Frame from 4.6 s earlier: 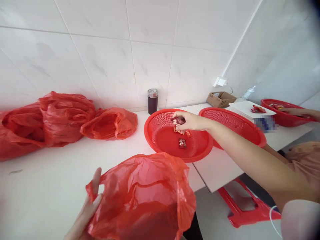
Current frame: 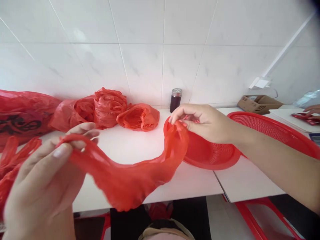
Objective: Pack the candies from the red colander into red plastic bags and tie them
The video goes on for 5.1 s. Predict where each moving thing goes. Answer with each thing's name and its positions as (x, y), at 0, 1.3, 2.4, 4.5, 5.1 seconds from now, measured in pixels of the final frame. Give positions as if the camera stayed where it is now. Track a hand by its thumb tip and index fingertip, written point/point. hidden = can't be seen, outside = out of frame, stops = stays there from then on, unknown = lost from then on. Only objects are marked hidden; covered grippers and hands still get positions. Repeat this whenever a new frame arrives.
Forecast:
red plastic bag: (127, 179) (150, 171) (132, 163) (67, 167) (46, 179)
right hand: (181, 119)/(175, 122) (145, 147)/(135, 146) (140, 144)/(141, 146) (159, 133)/(157, 135) (159, 134)/(161, 133)

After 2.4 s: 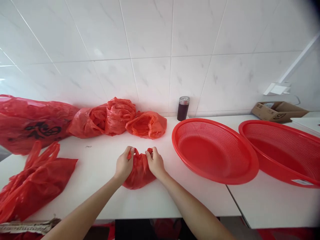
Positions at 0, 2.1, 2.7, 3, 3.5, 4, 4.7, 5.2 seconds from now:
red plastic bag: (138, 171) (80, 171) (61, 182) (65, 179) stops
red plastic bag: hidden hidden hidden hidden (140, 123) (123, 139) (142, 172) (144, 165)
left hand: (133, 150)/(135, 155) (82, 149)/(74, 152) (67, 158)/(56, 156) (129, 136)/(130, 135) (145, 118)/(144, 119) (107, 136)/(112, 139) (126, 171)/(124, 166) (137, 175)/(140, 172)
right hand: (148, 152)/(148, 153) (166, 141)/(164, 143) (167, 142)/(168, 141) (171, 141)/(177, 136) (161, 144)/(163, 134) (151, 147)/(151, 138) (163, 153)/(163, 153) (167, 162)/(165, 160)

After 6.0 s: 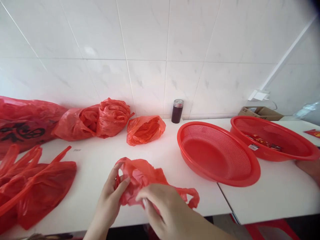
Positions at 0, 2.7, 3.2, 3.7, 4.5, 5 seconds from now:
red plastic bag: (145, 181) hidden hidden (159, 192) (161, 197) (160, 197)
red plastic colander: (273, 139) (209, 150) (212, 151) stops
red and gold wrapped candies: hidden (214, 151) (210, 152) (205, 145) (169, 179) (169, 179)
red and white wrapped candies: hidden (211, 171) (211, 171) (211, 171) (208, 171) (204, 144)
right hand: (154, 202)/(139, 202) (235, 185)/(234, 175) (210, 155)/(209, 142) (199, 152)/(196, 142) (196, 168)/(192, 155) (200, 148)/(196, 142)

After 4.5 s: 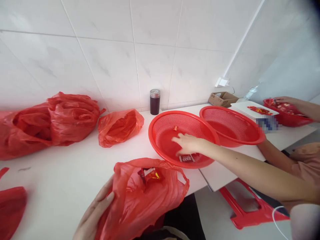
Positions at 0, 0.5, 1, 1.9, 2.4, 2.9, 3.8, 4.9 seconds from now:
red plastic bag: (142, 197) (141, 197) (140, 197) (125, 192) (128, 186) (109, 189) (96, 180) (110, 183)
red and white wrapped candies: (186, 157) (182, 132) (168, 134) (129, 183) hidden hidden hidden hidden
right hand: (176, 157)/(171, 145) (178, 136)/(175, 132) (162, 139)/(159, 136) (172, 174)/(170, 168) (160, 144)/(149, 136) (142, 126)/(122, 138) (112, 155)/(113, 156) (139, 141)/(139, 149)

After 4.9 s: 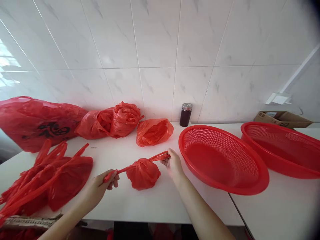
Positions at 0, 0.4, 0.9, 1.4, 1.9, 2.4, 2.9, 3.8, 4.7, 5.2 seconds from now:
red plastic bag: (143, 173) (143, 169) (147, 164) (149, 165) (151, 167) (117, 176) (84, 175) (73, 167) hidden hidden
red plastic colander: (284, 151) (284, 151) (284, 151) (284, 151) (284, 151) (284, 151) (284, 151) (284, 151) (284, 151) (316, 151)
red plastic colander: (222, 159) (222, 159) (222, 159) (222, 159) (222, 159) (222, 159) (222, 159) (222, 159) (222, 159) (227, 153)
left hand: (117, 169)/(119, 179) (136, 152)/(137, 158) (140, 158)/(138, 156) (134, 159)/(132, 161) (137, 161)/(137, 153) (116, 163)/(117, 165) (86, 163)/(82, 158) (82, 180)/(92, 173) (181, 156)/(177, 152) (197, 152)/(196, 150)
right hand: (169, 146)/(168, 152) (151, 157)/(156, 147) (163, 159)/(159, 148) (164, 152)/(170, 142) (162, 155)/(169, 142) (164, 152)/(161, 151) (163, 153)/(161, 153) (163, 153)/(160, 153) (294, 170)/(315, 164) (312, 176)/outside

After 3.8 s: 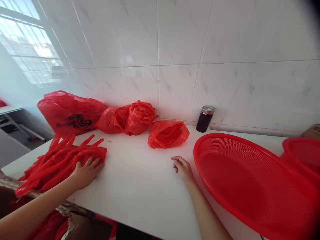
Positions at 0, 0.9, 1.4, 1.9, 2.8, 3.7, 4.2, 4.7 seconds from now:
red plastic bag: hidden hidden hidden hidden (166, 134) (154, 158) (158, 171) (163, 175)
red plastic colander: (304, 159) (304, 159) outside hidden (258, 176) (246, 168) stops
red plastic colander: (255, 187) (255, 187) (265, 179) (271, 165) outside stops
left hand: (95, 172)/(105, 166) (197, 169)/(192, 162) (220, 170)/(217, 165) (236, 159)/(231, 154) (171, 140)/(172, 139) (151, 150)/(156, 153) (151, 161)/(155, 164) (153, 180)/(153, 176)
right hand: (175, 160)/(172, 160) outside outside unknown

